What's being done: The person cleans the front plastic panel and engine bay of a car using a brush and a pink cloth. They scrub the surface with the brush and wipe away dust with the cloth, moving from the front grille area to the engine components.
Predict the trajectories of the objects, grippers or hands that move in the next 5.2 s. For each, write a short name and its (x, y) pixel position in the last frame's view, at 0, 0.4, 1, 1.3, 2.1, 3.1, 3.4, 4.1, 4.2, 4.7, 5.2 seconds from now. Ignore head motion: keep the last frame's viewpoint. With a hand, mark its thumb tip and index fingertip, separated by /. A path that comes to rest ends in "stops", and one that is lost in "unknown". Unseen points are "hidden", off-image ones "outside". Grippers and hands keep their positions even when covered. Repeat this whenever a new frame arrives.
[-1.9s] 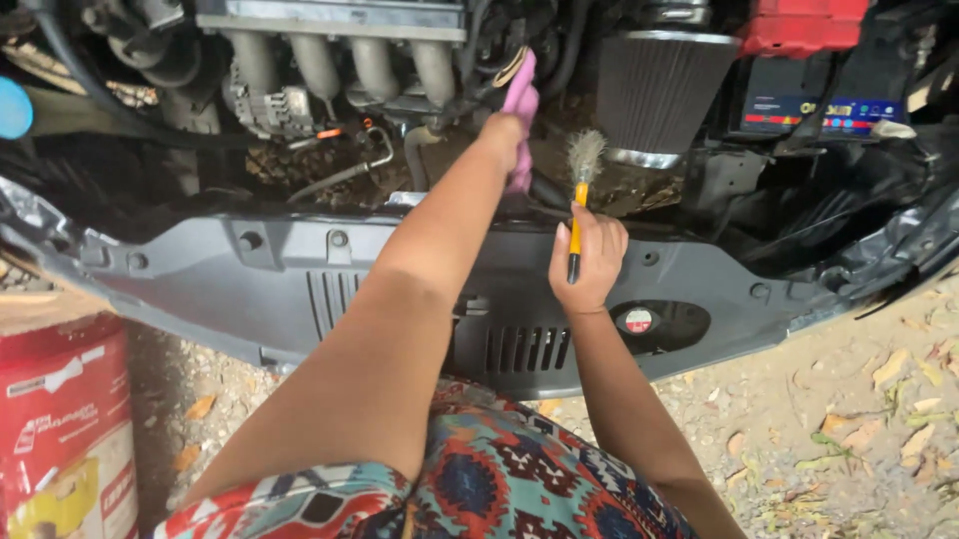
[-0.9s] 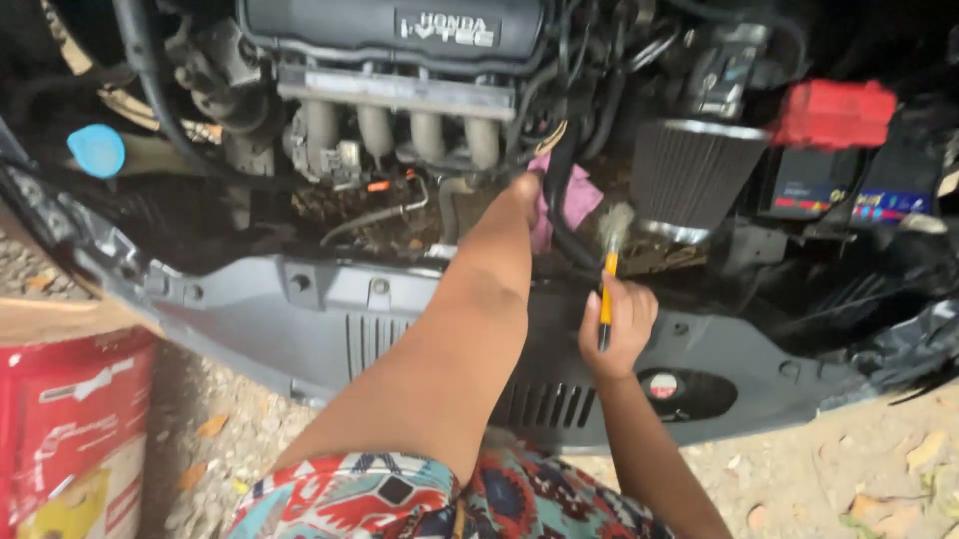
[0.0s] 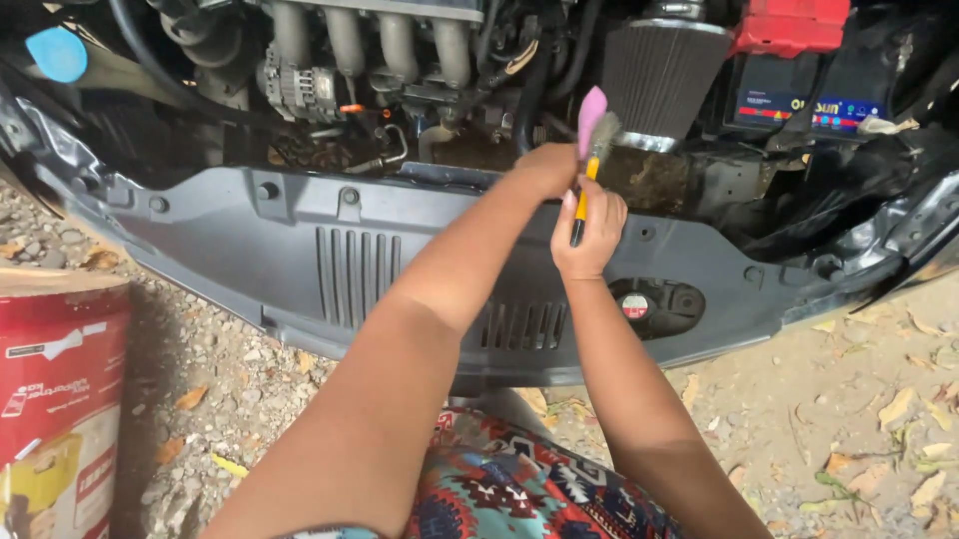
pink cloth: (590, 120) (513, 106) (509, 173) (524, 177) (524, 169) (512, 166) (515, 173) (518, 158) (514, 169) stops
yellow brush with black handle tip: (590, 177) (635, 134) (711, 63) (746, 33) (703, 109) (777, 168) (745, 198) (744, 113) (744, 99) (794, 61) (782, 76)
left hand: (572, 172)/(573, 167) (466, 141)/(477, 114) (480, 201)/(506, 155) (496, 196)/(518, 159) (489, 192)/(503, 150) (488, 188)/(486, 142) (483, 189)/(484, 145) (492, 186)/(488, 140) (490, 189)/(488, 143) (490, 193)/(488, 152) (488, 195)/(485, 156)
right hand: (569, 194)/(581, 177) (638, 167)/(637, 154) (737, 48)/(732, 61) (756, 15)/(753, 45) (746, 58)/(732, 85) (758, 108)/(774, 114) (703, 165)/(691, 179) (808, 87)/(816, 87) (773, 114)/(771, 127) (837, 37)/(828, 55) (800, 54)/(793, 70)

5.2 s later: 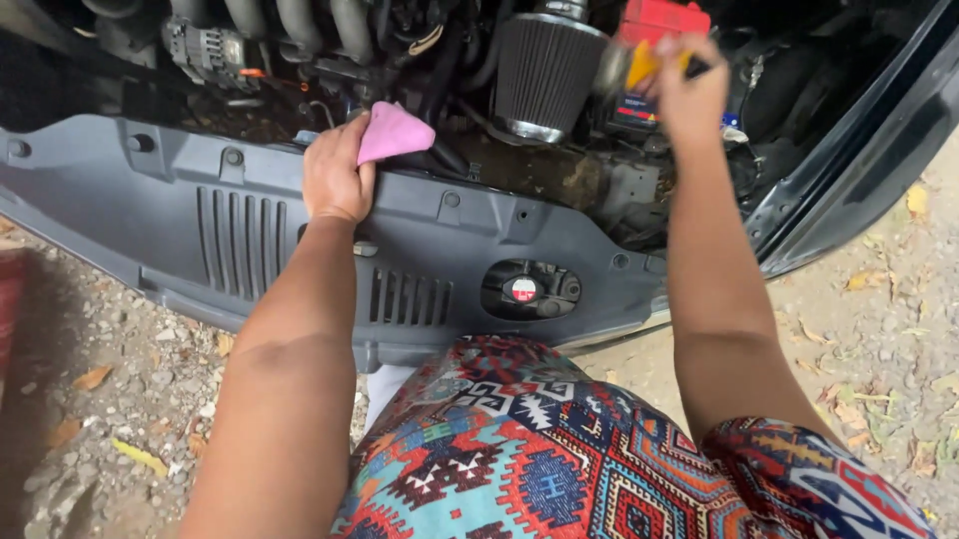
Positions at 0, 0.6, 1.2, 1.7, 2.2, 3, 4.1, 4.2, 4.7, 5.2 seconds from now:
pink cloth: (393, 133) (393, 133) (391, 129) (394, 130) (397, 133) (399, 131) (401, 140) (400, 139) (400, 139) (456, 62)
yellow brush with black handle tip: (646, 64) (597, 99) (585, 44) (530, 97) (462, 102) (449, 101) (541, 160) (558, 163) (524, 146) (565, 155)
left hand: (368, 154)/(366, 115) (370, 155)/(366, 117) (370, 153)/(361, 114) (370, 158)/(364, 118) (372, 154)/(366, 118) (373, 158)/(368, 117) (375, 153)/(371, 124) (376, 153)/(373, 124) (375, 153)/(372, 125) (458, 89)/(448, 83)
right hand: (659, 44)/(655, 60) (618, 57)/(614, 74) (602, 31)/(600, 47) (538, 59)/(538, 74) (452, 96)/(461, 90) (422, 97)/(435, 96) (545, 181)/(548, 172) (560, 185)/(563, 177) (523, 165)/(525, 152) (574, 192)/(569, 181)

